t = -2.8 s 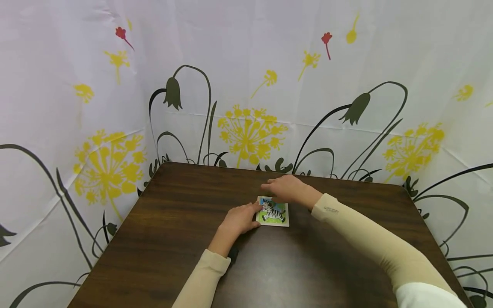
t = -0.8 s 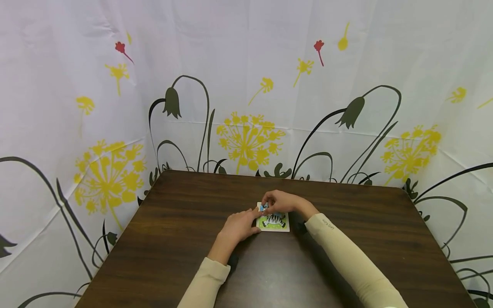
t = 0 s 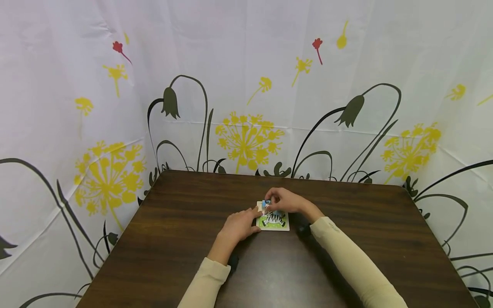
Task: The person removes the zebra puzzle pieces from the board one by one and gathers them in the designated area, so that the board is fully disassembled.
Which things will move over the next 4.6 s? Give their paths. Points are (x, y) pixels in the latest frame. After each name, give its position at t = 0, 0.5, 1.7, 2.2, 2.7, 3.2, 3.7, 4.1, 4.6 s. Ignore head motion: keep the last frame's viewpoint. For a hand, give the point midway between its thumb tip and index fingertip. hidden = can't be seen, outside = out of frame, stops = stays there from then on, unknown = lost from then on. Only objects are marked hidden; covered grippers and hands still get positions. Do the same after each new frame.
blue corner puzzle piece with zebra ears: (267, 204) (276, 201) (299, 206) stops
right hand: (256, 204) (266, 202) (288, 206) (288, 206) (287, 200) (266, 206) (258, 206) stops

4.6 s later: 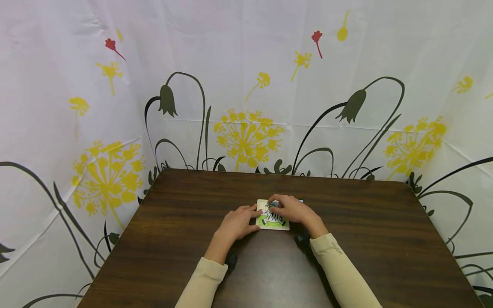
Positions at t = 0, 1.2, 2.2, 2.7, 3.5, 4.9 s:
blue edge puzzle piece with dark green patch: (273, 204) (271, 204) (271, 204) (271, 203) (277, 199) (308, 201)
right hand: (259, 205) (256, 206) (257, 206) (256, 205) (263, 200) (298, 200)

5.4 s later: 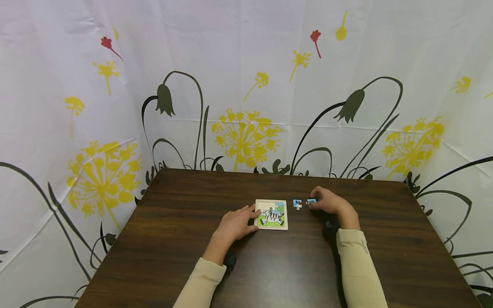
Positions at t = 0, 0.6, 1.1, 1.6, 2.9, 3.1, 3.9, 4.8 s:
blue and green corner puzzle piece: (280, 206) (280, 206) (280, 206) (280, 206) (279, 207) (279, 207) (279, 203) (301, 191)
right hand: (301, 202) (301, 204) (288, 196) (267, 207) (266, 208) (266, 208) (265, 205) (288, 194)

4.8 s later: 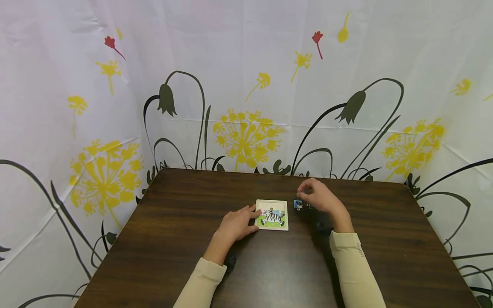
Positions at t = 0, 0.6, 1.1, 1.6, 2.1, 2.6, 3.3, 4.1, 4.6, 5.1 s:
blue and green corner puzzle piece: (302, 192) (316, 190) (327, 203) stops
left hand: (251, 218) (250, 218) (250, 218) (250, 218) (250, 218) (251, 219) (251, 219) (251, 219) (252, 216) (251, 206)
right hand: (288, 194) (302, 189) (313, 203) (312, 204) (315, 198) (308, 195) (270, 205) (257, 212) stops

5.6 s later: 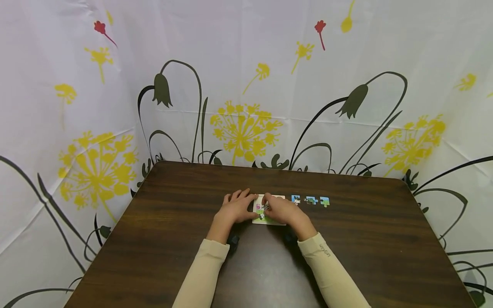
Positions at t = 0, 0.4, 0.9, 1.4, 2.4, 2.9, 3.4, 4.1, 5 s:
puzzle piece with pink zebra muzzle: (260, 206) (260, 206) (260, 206) (260, 206) (260, 207) (262, 205) (265, 201) (282, 195) (298, 208)
right hand: (254, 207) (254, 207) (255, 206) (255, 205) (254, 207) (254, 206) (259, 203) (276, 195) (291, 204)

